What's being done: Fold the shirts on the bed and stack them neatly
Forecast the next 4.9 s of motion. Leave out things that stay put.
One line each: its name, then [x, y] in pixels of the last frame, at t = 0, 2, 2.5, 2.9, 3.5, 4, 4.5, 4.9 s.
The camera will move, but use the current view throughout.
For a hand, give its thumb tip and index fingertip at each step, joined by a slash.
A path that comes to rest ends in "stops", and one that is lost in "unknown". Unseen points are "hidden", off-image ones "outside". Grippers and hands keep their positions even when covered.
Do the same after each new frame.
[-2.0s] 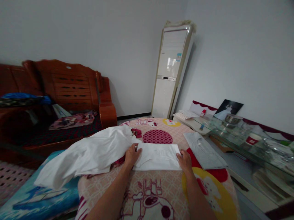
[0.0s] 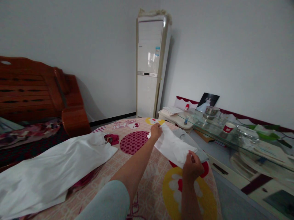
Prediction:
folded white shirt: [174, 145] [187, 142] [185, 146] [186, 148] stops
white shirt with label: [53, 169] [53, 169] [53, 169] [53, 169] [67, 174] [83, 170] [90, 181] [102, 185]
right hand: [191, 154]/[189, 151] [195, 157]/[199, 151] [195, 158]/[198, 152] [156, 162]/[155, 157] [158, 161]/[157, 157] [145, 165]/[148, 152] [160, 159]/[161, 154] [169, 159]/[170, 155]

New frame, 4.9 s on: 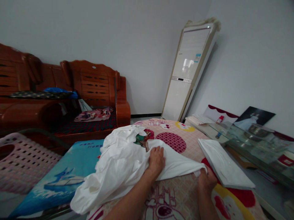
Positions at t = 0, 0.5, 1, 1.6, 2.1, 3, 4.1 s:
white shirt with label: [136, 167] [137, 166] [139, 168] [158, 164] [167, 166] [168, 165] [176, 172]
left hand: [164, 158]/[164, 149] [151, 154]/[147, 154] [166, 153]/[166, 152] [180, 173]/[186, 165] [162, 152]/[162, 154] [164, 148]/[165, 150] [158, 157]/[160, 150]
right hand: [204, 167]/[203, 164] [203, 167]/[202, 164] [196, 167]/[197, 157] [202, 168]/[201, 163] [207, 171]/[208, 164] [208, 170]/[214, 160] [217, 172]/[217, 168]

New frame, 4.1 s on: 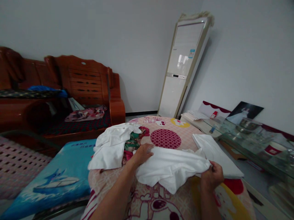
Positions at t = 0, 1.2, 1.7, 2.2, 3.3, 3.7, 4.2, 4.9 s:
white shirt with label: [171, 167] [132, 176] [155, 153] [170, 147] stops
right hand: [209, 165]/[210, 161] [172, 175]/[170, 176] [188, 148]/[183, 147] [189, 155]/[189, 149] [203, 163]/[206, 158] [203, 162]/[210, 160] [207, 163]/[209, 161] [184, 156]/[188, 150]

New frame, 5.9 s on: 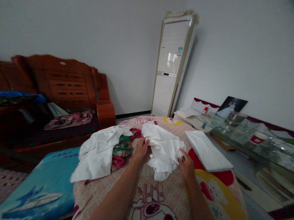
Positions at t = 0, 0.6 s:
left hand: [149, 140]/[150, 141] [132, 134]/[131, 136]

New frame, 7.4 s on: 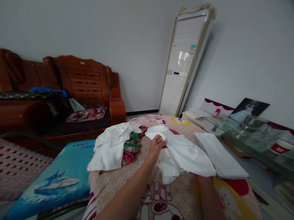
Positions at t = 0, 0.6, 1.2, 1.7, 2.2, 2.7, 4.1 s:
white shirt with label: [179, 154] [174, 153] [165, 161] [163, 162] [165, 170] [171, 178] [173, 171]
left hand: [167, 141]/[164, 139] [166, 140]/[158, 129] unknown

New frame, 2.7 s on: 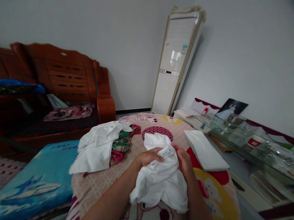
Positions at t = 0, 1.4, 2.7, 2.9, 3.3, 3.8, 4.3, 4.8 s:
white shirt with label: [160, 175] [162, 168] [164, 168] [164, 169] [164, 172] [163, 171] [169, 170] [161, 163]
left hand: [164, 162]/[169, 154] [145, 142]/[148, 130] [147, 138]/[146, 139] [150, 139]/[148, 143] [159, 154]/[158, 155] [152, 141]/[154, 139] [155, 159]/[156, 152] [146, 138]/[149, 133]
right hand: [177, 150]/[174, 145] [186, 151]/[186, 148] [190, 151]/[191, 149] [184, 151]/[183, 150] [176, 154]/[175, 153] [178, 152]/[178, 151] [189, 153]/[190, 152] [205, 145]/[210, 146]

